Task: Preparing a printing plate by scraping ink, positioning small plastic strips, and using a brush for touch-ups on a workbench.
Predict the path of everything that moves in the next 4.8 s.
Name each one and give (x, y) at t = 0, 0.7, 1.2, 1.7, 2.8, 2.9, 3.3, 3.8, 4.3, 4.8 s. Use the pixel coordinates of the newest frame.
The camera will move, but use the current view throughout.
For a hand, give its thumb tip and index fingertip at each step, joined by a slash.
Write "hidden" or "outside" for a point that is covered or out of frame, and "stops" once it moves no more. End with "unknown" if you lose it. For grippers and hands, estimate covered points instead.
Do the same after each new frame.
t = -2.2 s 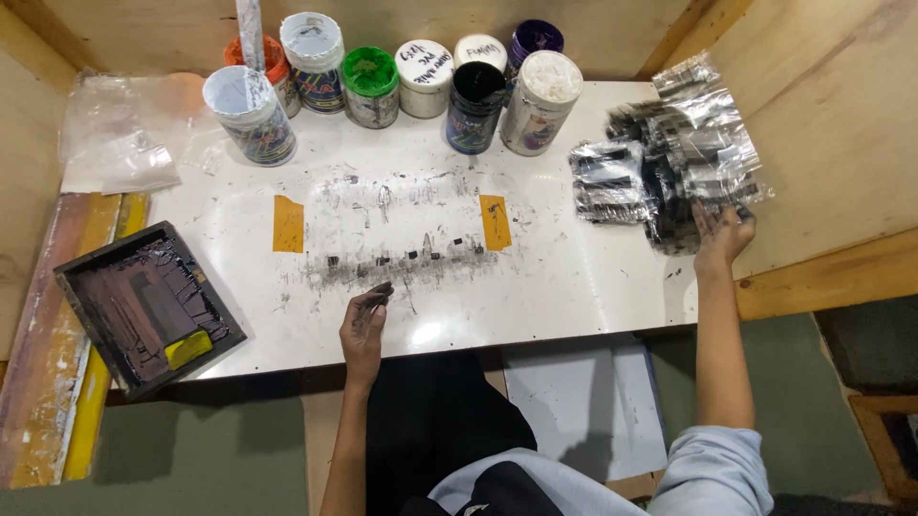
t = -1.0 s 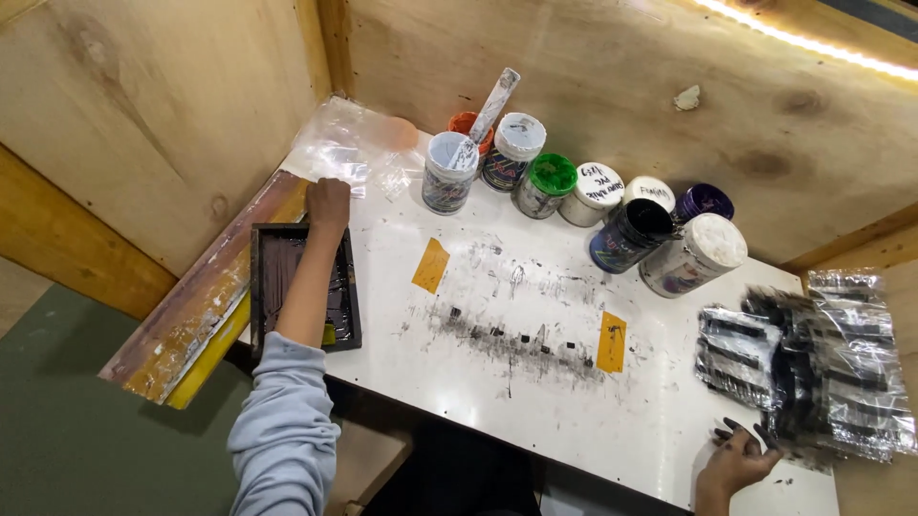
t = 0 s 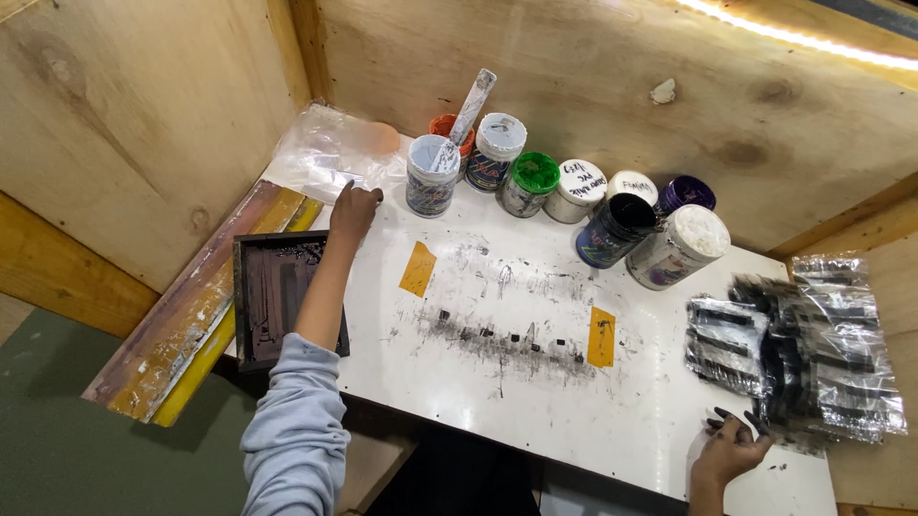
clear plastic sheet: (359, 175) (462, 285) (512, 354) (499, 349) (494, 338) (495, 340) (493, 339) (495, 335) (524, 340) (521, 348)
left hand: (357, 207)/(375, 201) (425, 288)/(408, 278) (476, 341)/(454, 301) (480, 337)/(487, 311) (490, 337)/(477, 314) (491, 338)/(479, 315) (489, 338)/(476, 318) (487, 338)/(472, 323) (439, 349)/(436, 330) (286, 361)/(265, 354)
right hand: (734, 418)/(765, 419) (582, 371)/(579, 355) (545, 329)/(573, 311) (558, 328)/(554, 319) (530, 331)/(540, 311) (532, 330)/(536, 311) (539, 335)/(537, 312) (519, 338)/(516, 325) (521, 346)/(520, 330) (528, 342)/(530, 325)

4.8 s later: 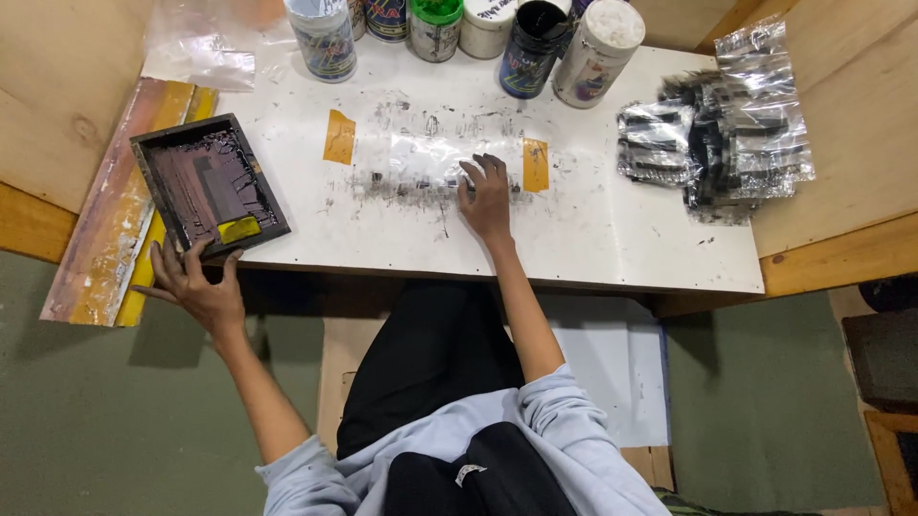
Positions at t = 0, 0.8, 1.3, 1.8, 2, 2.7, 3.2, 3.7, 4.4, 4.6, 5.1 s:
small black screen-printing frame: (209, 186) (349, 157) (405, 152) (407, 155) (407, 155) (407, 155) (406, 156) (405, 153) (406, 152) (404, 151) (399, 148)
small yellow squeegee: (238, 229) (355, 201) (410, 190) (413, 197) (412, 197) (415, 181) (410, 191) (407, 190) (410, 138) (409, 132) (424, 115)
clear plastic sheet: (438, 163) (442, 160) (481, 153) stops
left hand: (233, 247)/(208, 242) (343, 218)/(316, 202) (392, 208)/(374, 188) (394, 214)/(377, 196) (393, 214)/(377, 196) (401, 212)/(380, 195) (427, 213)/(366, 162) (425, 214)/(358, 159) (430, 209)/(357, 155) stops
right hand: (463, 179)/(461, 161) (467, 178)/(462, 163) (466, 177)/(461, 162) (446, 183)/(442, 171) (413, 209)/(414, 191) (419, 184)/(417, 175) (417, 193)/(414, 185) (413, 191)/(412, 179) (414, 139)/(417, 129) (412, 134)/(417, 123) (430, 123)/(435, 114)

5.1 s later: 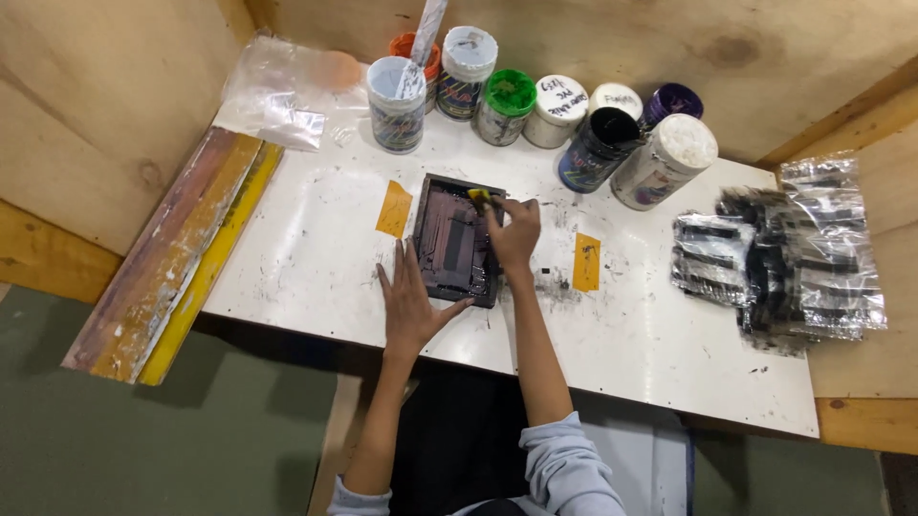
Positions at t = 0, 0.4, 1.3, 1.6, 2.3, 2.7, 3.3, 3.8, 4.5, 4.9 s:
small yellow squeegee: (480, 198) (489, 194) (475, 194) (477, 199) (465, 201) (461, 216) (456, 248) (456, 264) (493, 196) (490, 215)
right hand: (486, 207)/(492, 199) (494, 205)/(503, 195) (487, 206)/(488, 197) (484, 204)/(482, 197) (473, 207)/(468, 202) (471, 226)/(465, 219) (468, 256)/(461, 248) (469, 274)/(462, 267) (490, 208)/(502, 204) (482, 221)/(489, 220)

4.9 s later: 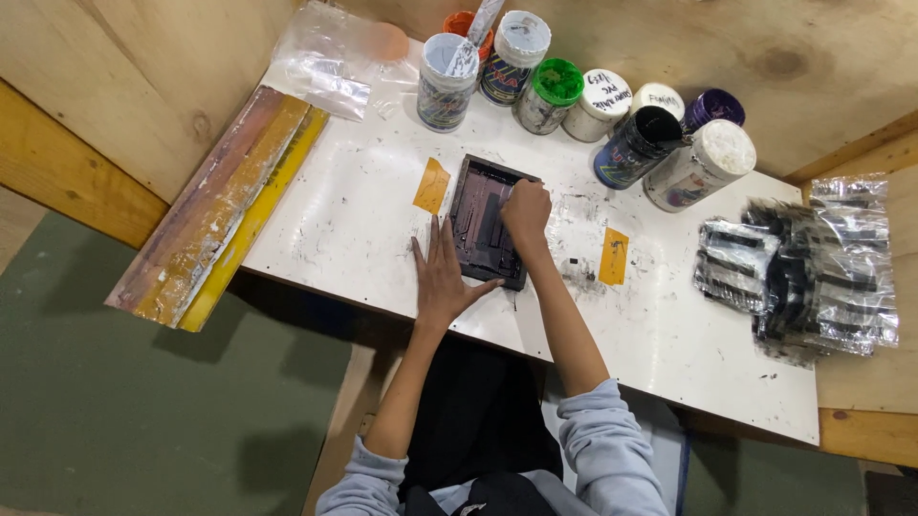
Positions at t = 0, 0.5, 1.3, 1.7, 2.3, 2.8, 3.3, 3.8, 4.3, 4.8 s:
small yellow squeegee: (520, 199) (515, 219) (518, 225) (518, 231) (519, 240) (492, 232) (487, 252) (484, 240) (489, 209) (495, 186)
right hand: (512, 204)/(518, 203) (509, 232)/(520, 229) (512, 242)/(519, 241) (496, 248)/(502, 249) (511, 251)/(518, 245) (485, 239)/(491, 233) (500, 253)/(500, 241) (492, 246)/(493, 235) (495, 215)/(501, 205) (499, 190)/(506, 180)

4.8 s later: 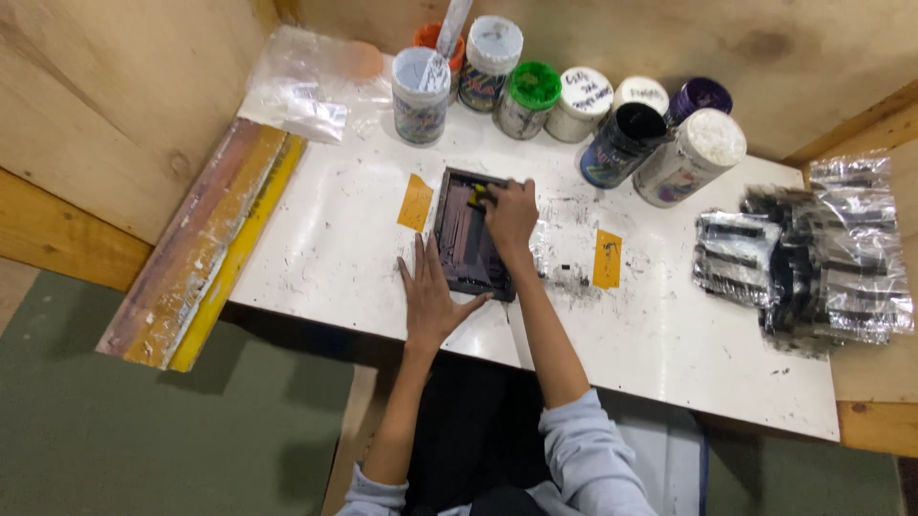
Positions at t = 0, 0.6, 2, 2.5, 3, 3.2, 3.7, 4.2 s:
small black screen-printing frame: (476, 234) (473, 235) (484, 233) (511, 235) stops
small yellow squeegee: (479, 196) (509, 207) (567, 200) (559, 199) (554, 199) (548, 203) (534, 198) (515, 192)
left hand: (492, 297)/(434, 235) (479, 295)/(443, 273) (483, 296)/(444, 245) (505, 289)/(475, 275) (506, 291)/(475, 276) (506, 291)/(476, 276) (511, 296)/(478, 267) (513, 290)/(476, 243)
right hand: (484, 200)/(490, 190) (508, 206)/(516, 197) (570, 197)/(579, 192) (561, 198)/(568, 191) (552, 198)/(563, 194) (547, 205)/(559, 199) (539, 207)/(544, 198) (519, 199)/(519, 192)

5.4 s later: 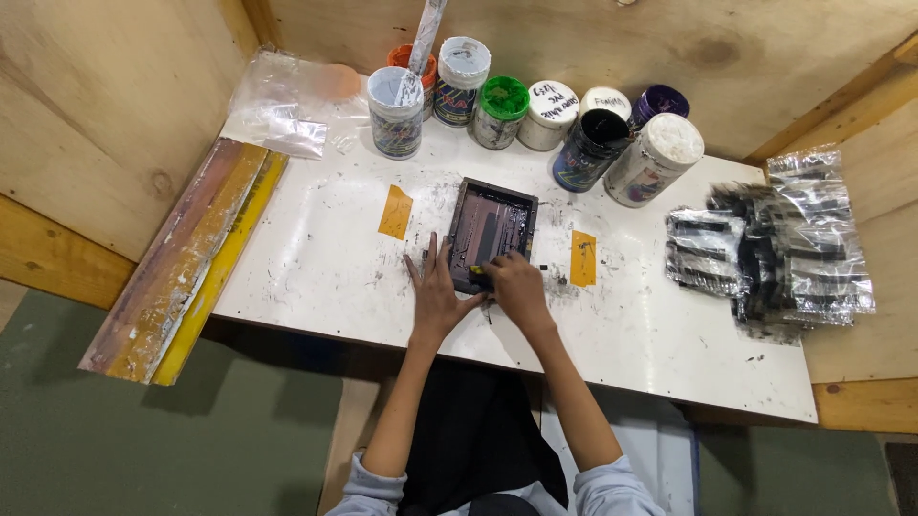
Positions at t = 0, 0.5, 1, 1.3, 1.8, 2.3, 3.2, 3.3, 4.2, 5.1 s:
small black screen-printing frame: (491, 239) (491, 240) (492, 240) (492, 242) (491, 241) (491, 240) (492, 238) (492, 238) (490, 243) (468, 216)
small yellow squeegee: (479, 271) (479, 273) (484, 236) (497, 216) (465, 252) (487, 252) (483, 253) (484, 249) (505, 200) (548, 204)
left hand: (486, 293)/(452, 245) (490, 294)/(450, 242) (493, 295)/(452, 244) (493, 296)/(450, 246) (485, 292)/(449, 245) (483, 295)/(447, 244) (488, 293)/(459, 271) (490, 293)/(460, 274) (489, 300)/(457, 274) (461, 277)/(434, 277)
right hand: (497, 272)/(485, 270) (491, 277)/(489, 267) (489, 241)/(495, 232) (500, 219)/(509, 213) (463, 251)/(477, 252) (485, 250)/(499, 251) (490, 257)/(496, 249) (490, 251)/(497, 242) (505, 201)/(519, 195) (554, 206)/(553, 203)

